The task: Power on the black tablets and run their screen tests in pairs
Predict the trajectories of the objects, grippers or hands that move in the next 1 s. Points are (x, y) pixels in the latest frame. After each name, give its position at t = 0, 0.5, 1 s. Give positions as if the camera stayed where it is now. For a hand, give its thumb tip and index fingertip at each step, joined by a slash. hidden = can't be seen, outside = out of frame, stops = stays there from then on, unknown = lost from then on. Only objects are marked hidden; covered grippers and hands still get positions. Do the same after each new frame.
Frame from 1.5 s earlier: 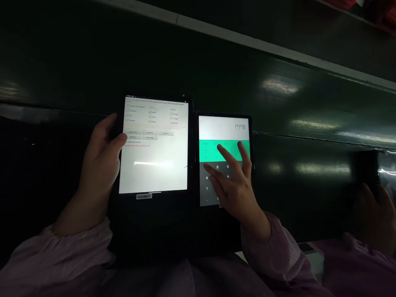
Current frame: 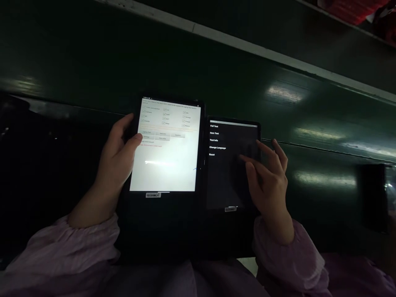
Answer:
right hand: (247, 161)/(237, 155) (251, 148)/(240, 140) (231, 160)/(220, 152)

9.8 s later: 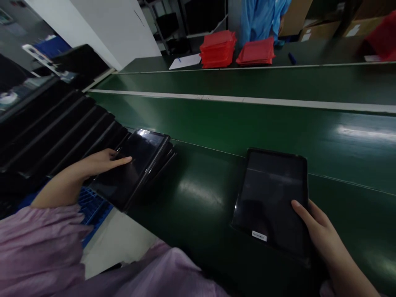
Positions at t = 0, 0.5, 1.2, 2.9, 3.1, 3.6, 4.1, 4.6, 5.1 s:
black tablet: (272, 203) (276, 204) (281, 205) (261, 184) stops
black tablet: (129, 168) (144, 168) (207, 182) (212, 173) stops
left hand: (135, 154)/(121, 162) (137, 154)/(137, 155) (231, 166)/(230, 152) (202, 171)/(196, 152) (204, 151)/(197, 144) (194, 153)/(191, 149) (195, 167)/(192, 159) stops
right hand: (285, 196)/(280, 196) (293, 198)/(291, 194) (303, 182)/(312, 174) (294, 188)/(281, 185) (261, 191)/(254, 183) (309, 198)/(288, 195) (276, 207)/(262, 204) (262, 197)/(251, 194) (237, 186)/(235, 177)

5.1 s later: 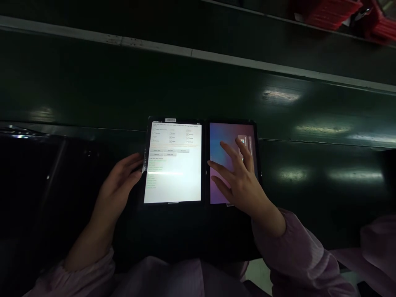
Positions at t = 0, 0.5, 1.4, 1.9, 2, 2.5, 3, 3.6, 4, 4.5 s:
right hand: (210, 174)/(206, 163) (242, 161)/(233, 157) (217, 167)/(210, 160) (225, 163)/(218, 160) (225, 164)/(218, 161) (243, 159)/(236, 150) (244, 170)/(237, 159) (246, 173)/(236, 170) (249, 176)/(240, 174) (254, 175)/(244, 168)

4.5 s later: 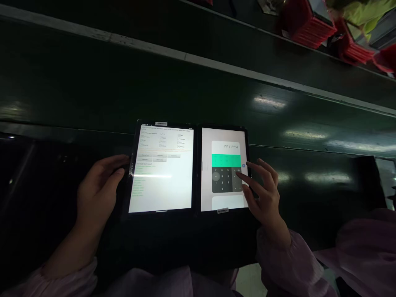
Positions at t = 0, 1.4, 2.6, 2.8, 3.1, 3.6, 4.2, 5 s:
left hand: (126, 168)/(124, 159) (142, 180)/(119, 145) unknown
right hand: (244, 180)/(234, 173) (242, 182)/(230, 176) (245, 205)/(231, 200) (239, 191)/(230, 182) (237, 179)/(229, 172) (237, 179)/(228, 171) (241, 208)/(226, 205) (223, 209)/(211, 204)

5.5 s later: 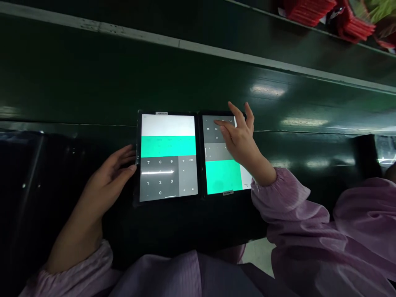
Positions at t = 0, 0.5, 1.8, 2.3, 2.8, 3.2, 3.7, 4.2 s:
left hand: (137, 164)/(133, 145) (138, 162)/(134, 144) (143, 165)/(137, 144) (140, 162)/(137, 146) (143, 158)/(138, 141) (145, 156)/(139, 139) (142, 156)/(138, 140) (142, 156)/(139, 140)
right hand: (221, 125)/(213, 122) (234, 167)/(221, 169) (182, 155)/(175, 148) (190, 152)/(181, 148) (164, 168)/(156, 163) (165, 168)/(159, 163) (182, 152)/(176, 147) (196, 150)/(192, 157)

